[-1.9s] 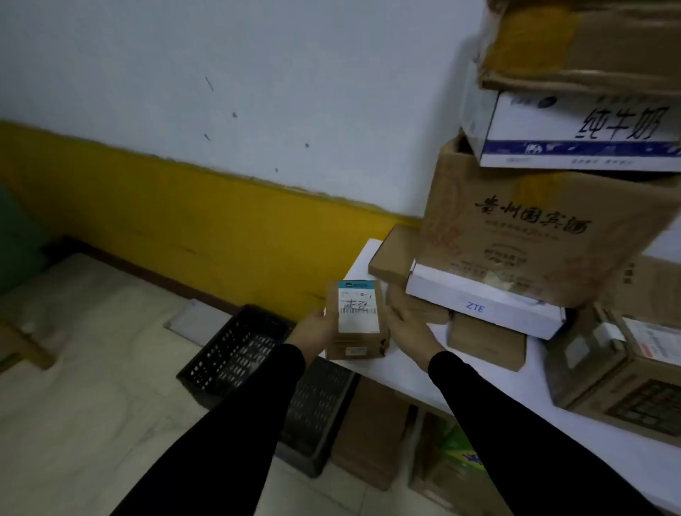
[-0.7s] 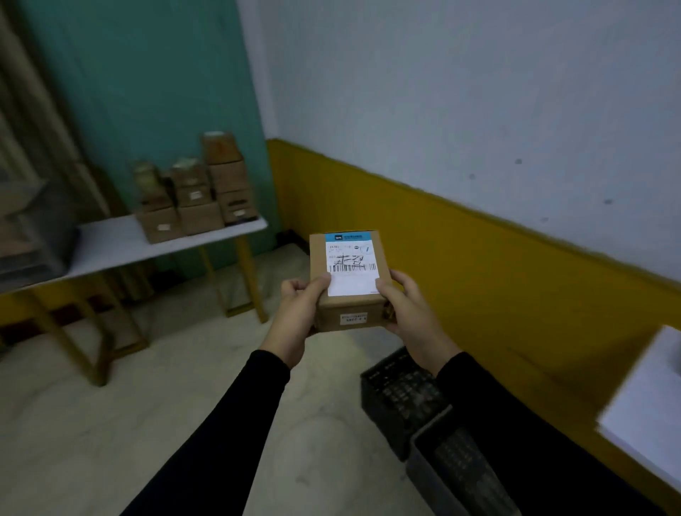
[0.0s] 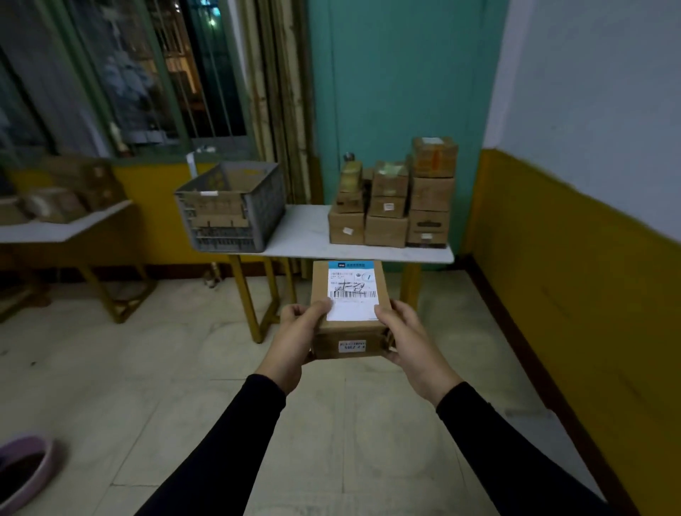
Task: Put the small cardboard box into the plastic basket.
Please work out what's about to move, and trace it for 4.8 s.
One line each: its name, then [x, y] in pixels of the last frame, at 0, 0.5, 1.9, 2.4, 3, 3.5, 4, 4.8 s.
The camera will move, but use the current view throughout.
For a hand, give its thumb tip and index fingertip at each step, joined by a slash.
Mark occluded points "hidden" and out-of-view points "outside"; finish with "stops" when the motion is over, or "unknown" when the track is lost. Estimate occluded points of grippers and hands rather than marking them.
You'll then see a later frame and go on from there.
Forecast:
small cardboard box with blue-and-white label: [350, 307] [303, 241] [296, 218] [299, 221] [298, 220] [299, 208] stops
left hand: [329, 296]/[316, 306] [288, 233]/[283, 242] [292, 207]/[292, 214] [297, 217]/[293, 215] [297, 215]/[293, 216] [294, 205]/[287, 206] [297, 203]/[293, 203] [295, 195]/[293, 203]
right hand: [375, 304]/[381, 296] [318, 239]/[324, 237] [303, 206]/[312, 211] [300, 219]/[308, 216] [302, 216]/[306, 216] [297, 205]/[303, 205] [298, 205]/[305, 205] [301, 198]/[301, 202]

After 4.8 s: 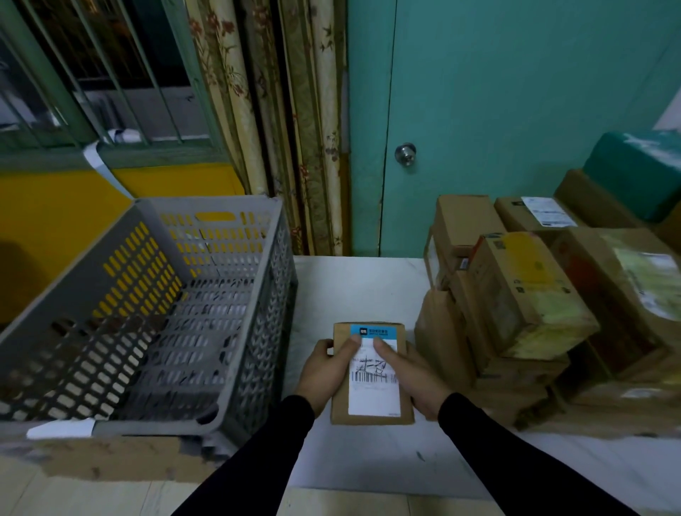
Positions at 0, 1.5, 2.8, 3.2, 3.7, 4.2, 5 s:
small cardboard box with blue-and-white label: [371, 372] [370, 366] [366, 353] [367, 352] [370, 371] [366, 358] [379, 364]
left hand: [357, 334]/[346, 342] [361, 347]/[343, 331] [366, 358]/[338, 323] [363, 360]/[338, 323] [362, 329]/[345, 324] [339, 318]/[339, 325] [377, 336]/[362, 319]
right hand: [373, 340]/[369, 341] [374, 353]/[382, 330] [368, 352]/[375, 326] [368, 358]/[381, 326] [371, 327]/[365, 336] [392, 312]/[371, 323] [373, 328]/[366, 329]

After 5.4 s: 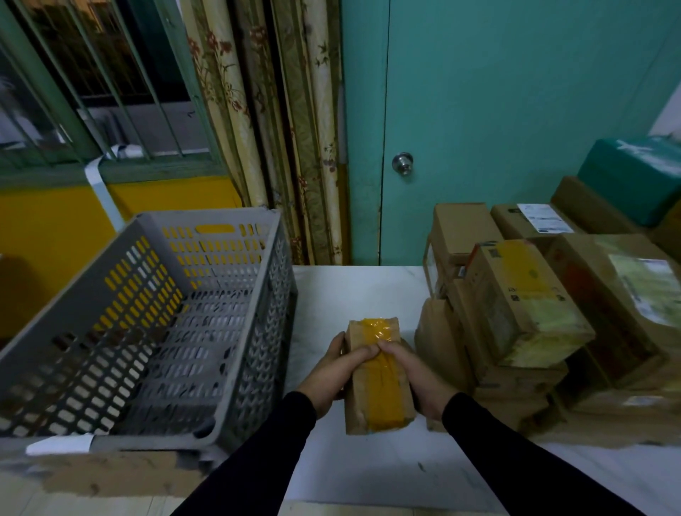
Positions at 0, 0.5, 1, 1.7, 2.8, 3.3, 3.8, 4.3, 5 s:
small cardboard box with blue-and-white label: [378, 375] [367, 355] [367, 353] [377, 350] [365, 341] [369, 334] [350, 334] [348, 286] [175, 245]
left hand: [381, 345]/[359, 330] [373, 351]/[349, 334] [368, 387]/[362, 317] [368, 324]/[370, 325] [380, 338]/[357, 320] [323, 302]/[328, 313] [332, 315]/[336, 322] [333, 296]/[324, 270] [177, 231]/[181, 229]
right hand: [370, 335]/[366, 337] [373, 338]/[363, 335] [378, 346]/[375, 332] [384, 329]/[381, 324] [379, 320]/[368, 325] [379, 338]/[388, 310] [354, 385]/[366, 303] [371, 272]/[373, 252] [225, 226]/[226, 206]

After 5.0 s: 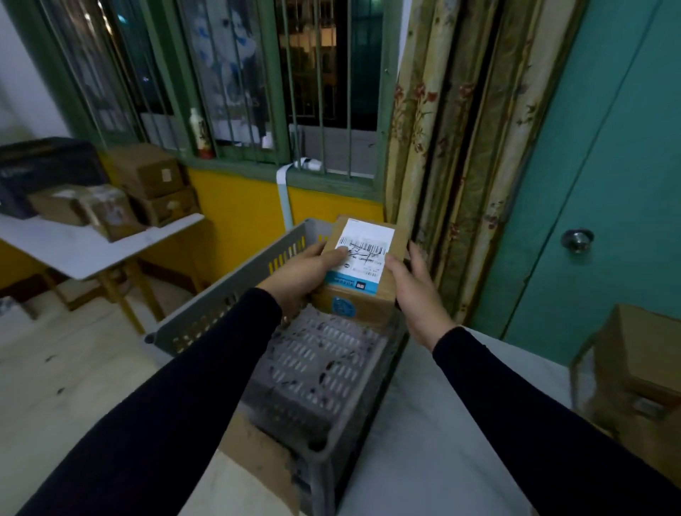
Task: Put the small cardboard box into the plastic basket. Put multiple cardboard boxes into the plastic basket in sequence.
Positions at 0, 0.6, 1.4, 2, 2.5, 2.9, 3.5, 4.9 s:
small cardboard box with blue-and-white label: [360, 269] [343, 279] [370, 319] [372, 322] [371, 316] [370, 319] [362, 325] [362, 325]
left hand: [348, 248]/[348, 246] [343, 275]/[345, 276] [363, 307]/[366, 308] [363, 311]/[360, 318] [360, 307]/[355, 314] [360, 309]/[355, 316] [359, 276]/[355, 279] outside
right hand: [386, 257]/[393, 239] [359, 268]/[349, 278] [383, 279]/[408, 273] [385, 282]/[403, 270] [380, 276]/[395, 268] [376, 279]/[395, 270] [377, 271]/[390, 264] outside

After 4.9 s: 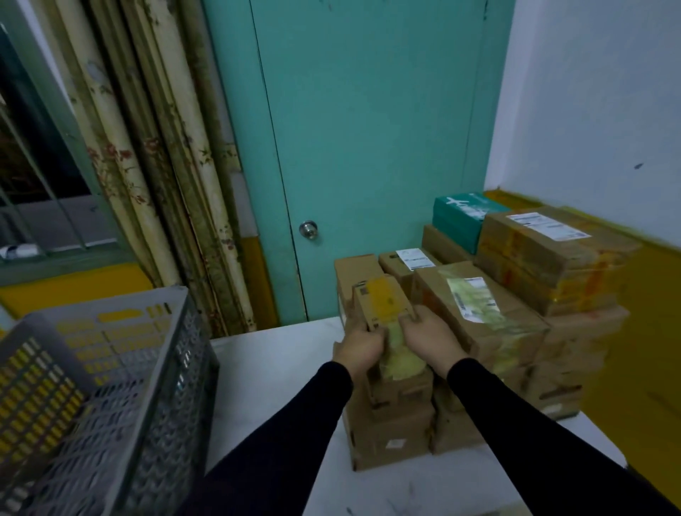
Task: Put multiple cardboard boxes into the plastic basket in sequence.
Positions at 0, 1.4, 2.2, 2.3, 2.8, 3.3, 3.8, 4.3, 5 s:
oblong cardboard box with yellow tape: [388, 325] [282, 336] [277, 357] [277, 358] [277, 357] [279, 346] [282, 360] [277, 365] [264, 363]
left hand: [385, 316]/[384, 312] [262, 342]/[256, 326] [268, 371]/[244, 324] [268, 371]/[245, 326] [267, 366]/[245, 323] [261, 359]/[244, 312] [257, 345]/[249, 320] [254, 354]/[250, 330] [216, 331]/[242, 333]
right hand: [402, 309]/[402, 316] [271, 344]/[267, 322] [259, 369]/[275, 317] [262, 367]/[272, 321] [261, 364]/[272, 323] [276, 317]/[272, 323] [265, 345]/[269, 327] [258, 351]/[263, 332] [264, 330]/[256, 339]

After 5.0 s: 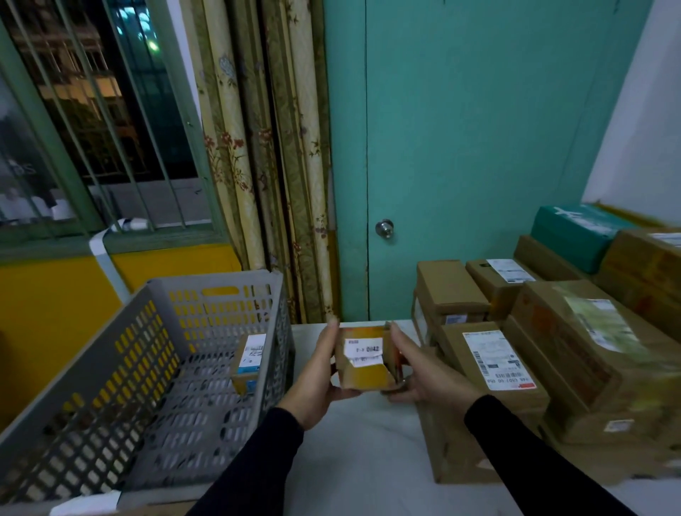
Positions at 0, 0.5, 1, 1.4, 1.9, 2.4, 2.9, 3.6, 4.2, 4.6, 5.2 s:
oblong cardboard box with yellow tape: [368, 357] [365, 357] [367, 353] [371, 356] [377, 360] [372, 357] [372, 348] [373, 348] [371, 354] [373, 362] [350, 299]
left hand: [341, 319]/[361, 324] [365, 346]/[356, 331] [334, 320]/[353, 336] [362, 358]/[342, 339] [376, 353]/[348, 337] [376, 347]/[354, 329] [354, 336]/[363, 335] [372, 345]/[359, 334] [365, 334]/[359, 340] [342, 337]/[365, 366] [341, 343]/[307, 264]
right hand: [389, 326]/[372, 333] [368, 366]/[371, 332] [392, 333]/[376, 325] [379, 351]/[385, 327] [376, 347]/[392, 329] [395, 322]/[393, 322] [393, 332]/[372, 341] [380, 341]/[375, 323] [392, 323]/[365, 334] [400, 321]/[370, 355] [400, 270]/[363, 283]

